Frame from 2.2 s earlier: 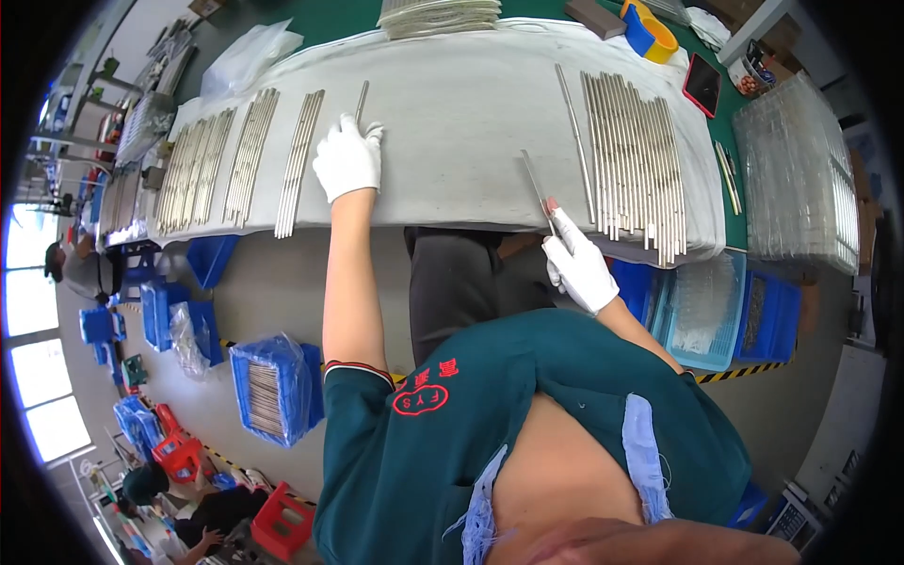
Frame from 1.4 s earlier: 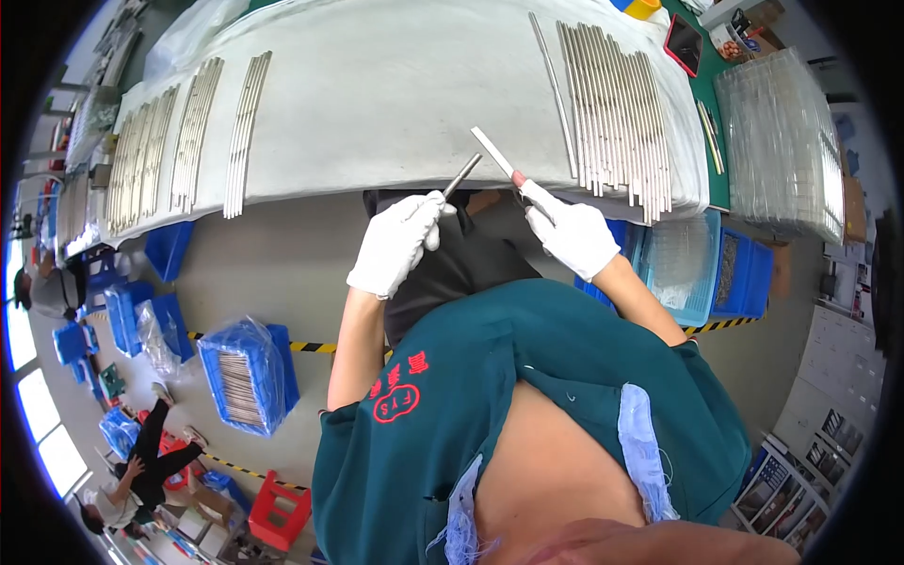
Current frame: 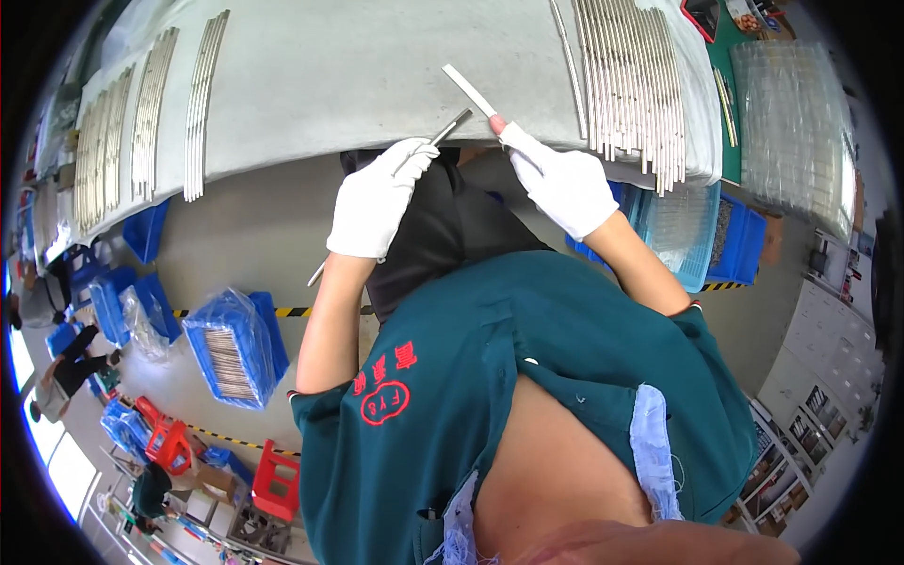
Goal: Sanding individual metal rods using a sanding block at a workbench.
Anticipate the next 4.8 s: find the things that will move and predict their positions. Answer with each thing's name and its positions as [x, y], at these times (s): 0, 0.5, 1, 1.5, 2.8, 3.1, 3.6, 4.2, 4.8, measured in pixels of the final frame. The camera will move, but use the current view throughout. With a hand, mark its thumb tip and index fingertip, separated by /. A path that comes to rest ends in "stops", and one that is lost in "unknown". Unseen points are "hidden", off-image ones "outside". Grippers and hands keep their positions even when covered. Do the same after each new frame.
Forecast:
flat sanding stick: [473, 95] [465, 126] [480, 121] [462, 120] [460, 109] [451, 101] [454, 89] [511, 83] [508, 107]
thin metal rod: [391, 185] [386, 185] [390, 183] [399, 179] [441, 185] [442, 187] [444, 186] [451, 174] [441, 22]
left hand: [421, 167]/[425, 149] [423, 167]/[426, 148] [419, 159]/[428, 154] [419, 149]/[428, 150] [443, 155]/[458, 151] [442, 153]/[455, 150] [443, 155]/[455, 151] [474, 168]/[480, 147] [477, 56]/[473, 59]
right hand: [521, 167]/[497, 132] [524, 185]/[492, 152] [531, 187]/[507, 152] [511, 180]/[482, 143] [501, 189]/[484, 146] [496, 181]/[472, 131] [496, 177]/[476, 132] [530, 156]/[517, 134] [526, 153]/[518, 115]

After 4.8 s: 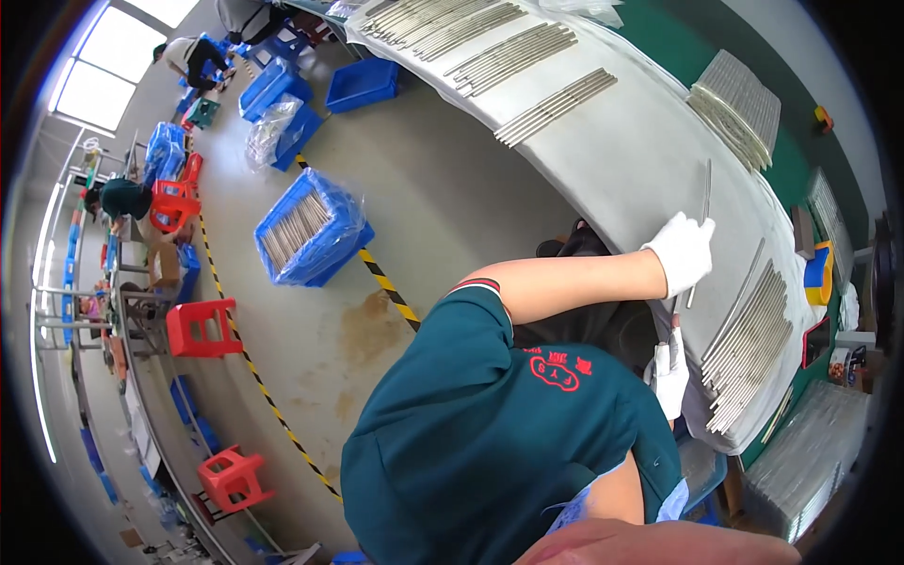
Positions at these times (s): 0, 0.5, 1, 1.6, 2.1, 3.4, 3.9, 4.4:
flat sanding stick: [675, 308] [689, 298] [704, 285] [690, 294] [679, 281] [651, 277] [652, 298] [649, 291]
thin metal rod: [703, 233] [735, 304] stops
thin metal rod: hidden hidden [572, 121] [620, 156] [625, 258] [586, 272] stops
left hand: [693, 266]/[689, 265] [701, 249]/[713, 235] [616, 138]/[599, 120] [633, 146]/[628, 146] [634, 267]/[635, 275] [617, 282]/[615, 282] stops
right hand: [660, 341]/[673, 317] [670, 333]/[686, 310] [682, 326]/[699, 304] [667, 331]/[685, 307] [652, 330]/[668, 304] [642, 347]/[650, 310] stops

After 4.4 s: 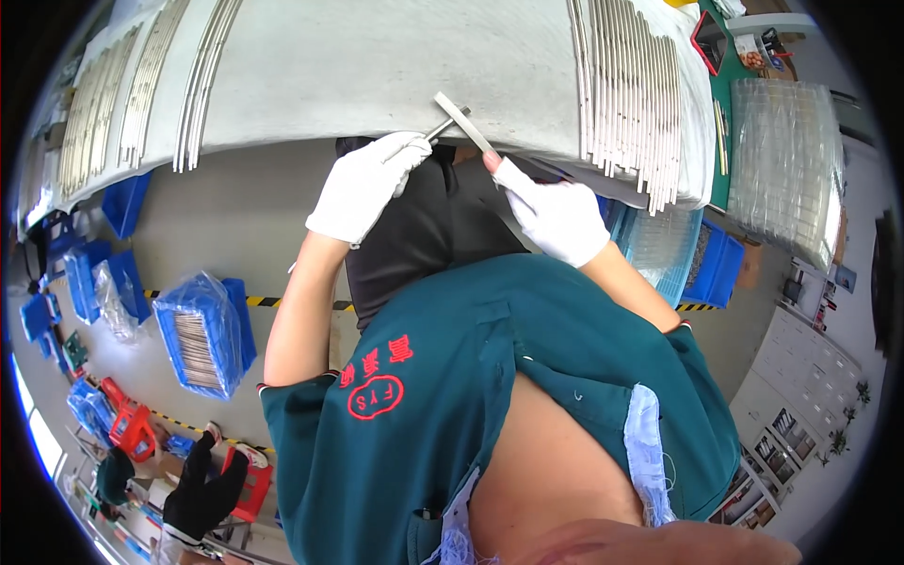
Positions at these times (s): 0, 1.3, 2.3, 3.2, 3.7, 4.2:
flat sanding stick: [465, 124] [455, 105] [462, 103] [461, 113] [469, 76] [467, 124]
thin metal rod: [379, 175] [381, 175] [432, 189] [430, 191] [422, 191] [405, 180]
left hand: [415, 161]/[421, 149] [416, 142]/[424, 147] [441, 159]/[455, 152] [438, 156]/[451, 152] [434, 155]/[451, 150] [424, 150]/[442, 152]
right hand: [514, 188]/[484, 153] [507, 182]/[477, 145] [498, 192]/[488, 135] [501, 190]/[489, 136] [500, 174]/[483, 124] [512, 191]/[483, 146]

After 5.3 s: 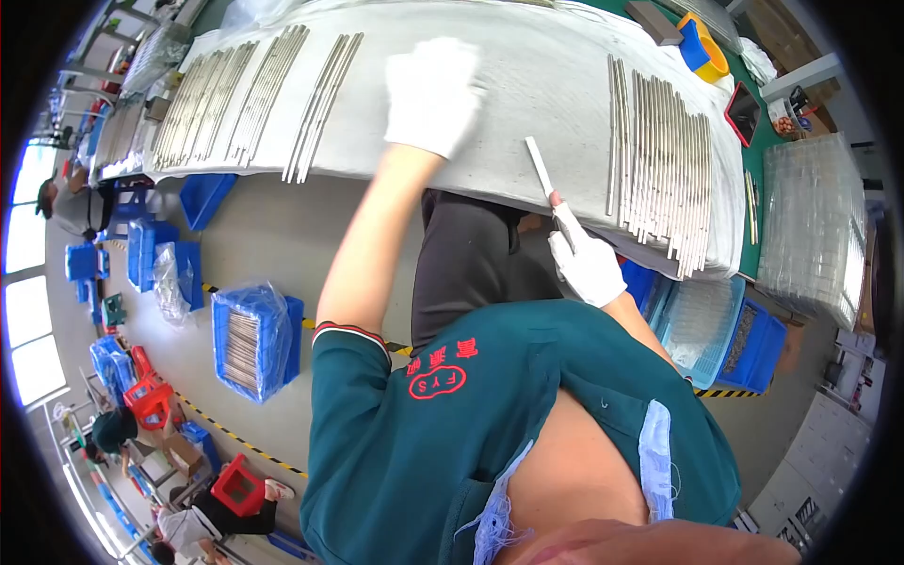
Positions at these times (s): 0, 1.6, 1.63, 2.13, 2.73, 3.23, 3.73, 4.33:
flat sanding stick: [541, 169] [526, 179] [530, 186] [540, 191] [539, 196] [527, 162] [538, 196] [546, 168]
thin metal rod: hidden [448, 227] [448, 226] [447, 232] [454, 232] [452, 229] [454, 232] [503, 242]
left hand: [474, 87]/[460, 74] [477, 222]/[487, 201] [477, 222]/[488, 200] [474, 224]/[489, 202] [484, 224]/[490, 203] [487, 220]/[491, 202] [481, 226]/[485, 208] [518, 220]/[527, 220]
right hand: [557, 247]/[554, 230] [567, 251]/[549, 211] [567, 252]/[549, 212] [576, 259]/[559, 217] [573, 261]/[554, 222] [563, 239]/[542, 195] [571, 262]/[551, 222] [562, 247]/[560, 195]

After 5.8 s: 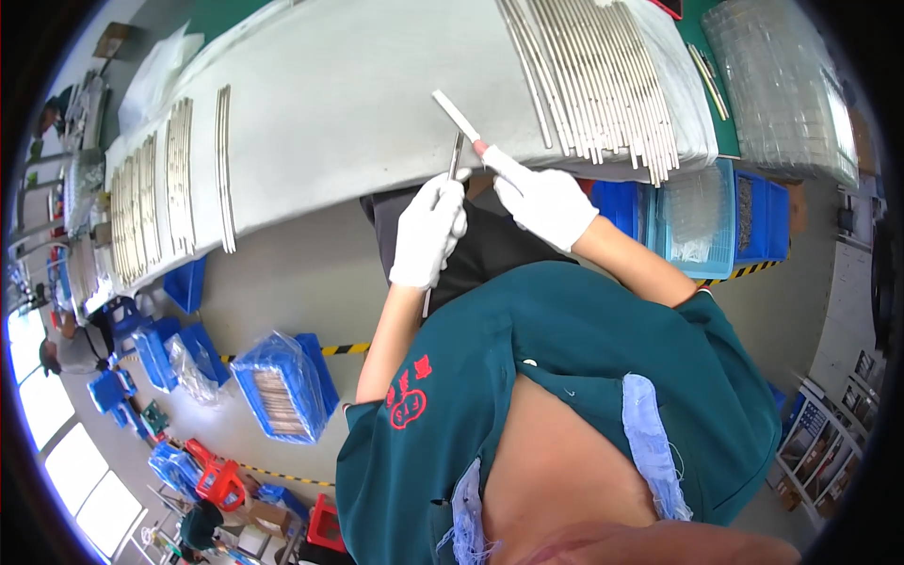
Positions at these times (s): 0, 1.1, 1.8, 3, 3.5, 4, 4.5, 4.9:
flat sanding stick: [458, 119] [487, 88] [471, 114] [468, 147] [461, 146] [453, 113] [439, 138] [445, 135]
thin metal rod: [442, 219] [522, 85] stops
thin metal rod: hidden [245, 157] [378, 160] [396, 228] [392, 226] [398, 220] stops
left hand: [456, 191]/[463, 182] [278, 128]/[265, 126] [389, 151]/[399, 145] [425, 202]/[422, 183] [424, 201]/[422, 184] [424, 199]/[423, 182] [426, 204]/[427, 188] [419, 217]/[430, 189]
right hand: [510, 195]/[505, 184] [509, 157]/[501, 114] [518, 188]/[499, 157] [524, 201]/[489, 169] [523, 198]/[486, 165] [510, 177]/[478, 136] [512, 193]/[474, 156] [514, 192]/[477, 162]

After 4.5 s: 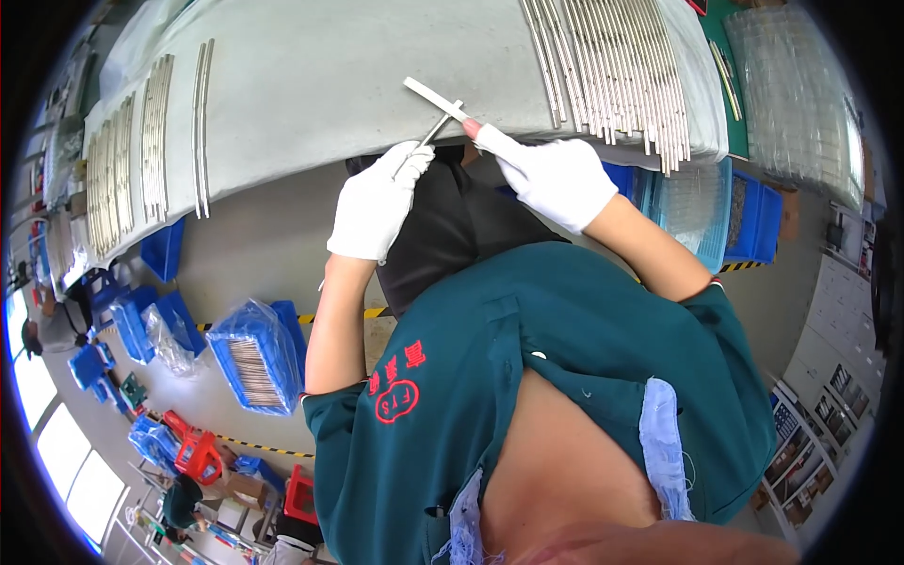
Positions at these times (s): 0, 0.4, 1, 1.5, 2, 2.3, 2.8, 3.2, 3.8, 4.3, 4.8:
flat sanding stick: [439, 102] [445, 99] [459, 99] [459, 94] [444, 95] [445, 98] [437, 77] [455, 76] [469, 120] [449, 86] [473, 61]
thin metal rod: [390, 184] [387, 186] [391, 179] [439, 186] [443, 189] [443, 190] [443, 182] [436, 176] [465, 35] [497, 19] [497, 19]
thin metal rod: [203, 127] [203, 127] [203, 127] [203, 127] [203, 127] [203, 127] [203, 127] [203, 127] [203, 127] [219, 119] [337, 77]
left hand: [419, 171]/[422, 154] [410, 185]/[425, 155] [411, 185]/[426, 157] [453, 171]/[457, 155] [457, 161]/[448, 147] [457, 161]/[448, 146] [453, 162]/[450, 146] [450, 155]/[459, 152] [473, 69]/[503, 47] [278, 74]/[257, 79] [346, 76]/[344, 69]
right hand: [512, 166]/[476, 123] [515, 165]/[479, 131] [518, 165]/[487, 125] [512, 175]/[486, 121] [508, 176]/[468, 127] [505, 174]/[471, 123] [490, 163]/[459, 110] [497, 160]/[483, 121] [491, 171]/[474, 121] [488, 161]/[472, 109] [501, 142]/[488, 94]

